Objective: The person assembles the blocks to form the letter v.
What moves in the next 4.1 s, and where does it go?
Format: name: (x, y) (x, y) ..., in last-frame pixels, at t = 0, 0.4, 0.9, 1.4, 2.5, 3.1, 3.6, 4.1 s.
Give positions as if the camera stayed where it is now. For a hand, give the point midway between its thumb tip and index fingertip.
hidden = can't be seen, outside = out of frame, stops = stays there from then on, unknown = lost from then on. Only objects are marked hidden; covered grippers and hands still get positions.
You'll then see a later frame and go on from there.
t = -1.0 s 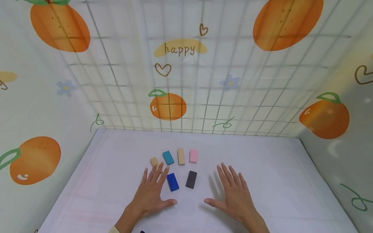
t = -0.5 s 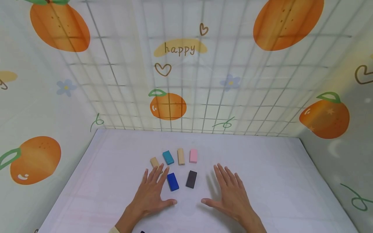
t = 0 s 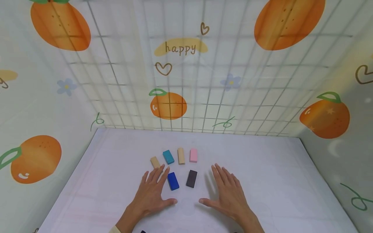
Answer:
right hand: (217, 180) (215, 179) (212, 179) (212, 180) (209, 181) (207, 182) stops

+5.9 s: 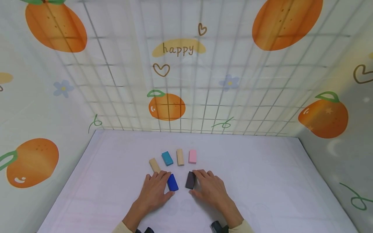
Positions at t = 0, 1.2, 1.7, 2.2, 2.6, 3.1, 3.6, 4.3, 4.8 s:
dark grey block: (191, 180) (196, 182) (200, 185) (204, 186) (206, 189) (208, 193) (211, 197) (213, 199) (212, 200)
right hand: (203, 179) (208, 181) (212, 183) (216, 185) (217, 187) (220, 192) (223, 196) (225, 198) (224, 199)

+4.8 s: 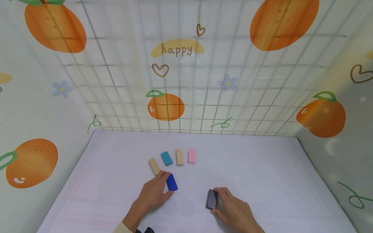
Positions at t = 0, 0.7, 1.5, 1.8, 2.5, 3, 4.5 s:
dark blue block: (172, 183) (172, 183) (172, 182) (172, 182) (176, 186) (178, 188) (187, 195)
left hand: (185, 180) (185, 180) (186, 179) (186, 179) (190, 183) (192, 186) (201, 193)

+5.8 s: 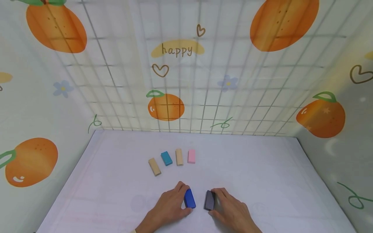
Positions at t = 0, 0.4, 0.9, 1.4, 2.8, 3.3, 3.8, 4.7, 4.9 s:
dark blue block: (189, 199) (190, 200) (191, 200) (191, 201) (192, 203) stops
dark grey block: (209, 200) (206, 202) (204, 203) stops

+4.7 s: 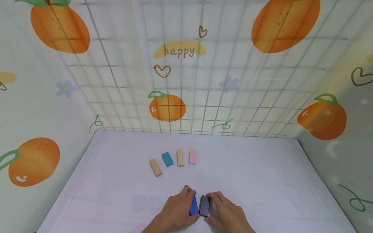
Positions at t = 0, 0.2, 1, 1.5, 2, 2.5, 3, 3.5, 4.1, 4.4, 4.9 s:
left hand: (209, 201) (209, 201) (211, 200) (214, 202) stops
right hand: (217, 205) (216, 205) (222, 193) (222, 183) (221, 174) (219, 168) (216, 164) (214, 160) (212, 159) (210, 158) (207, 157)

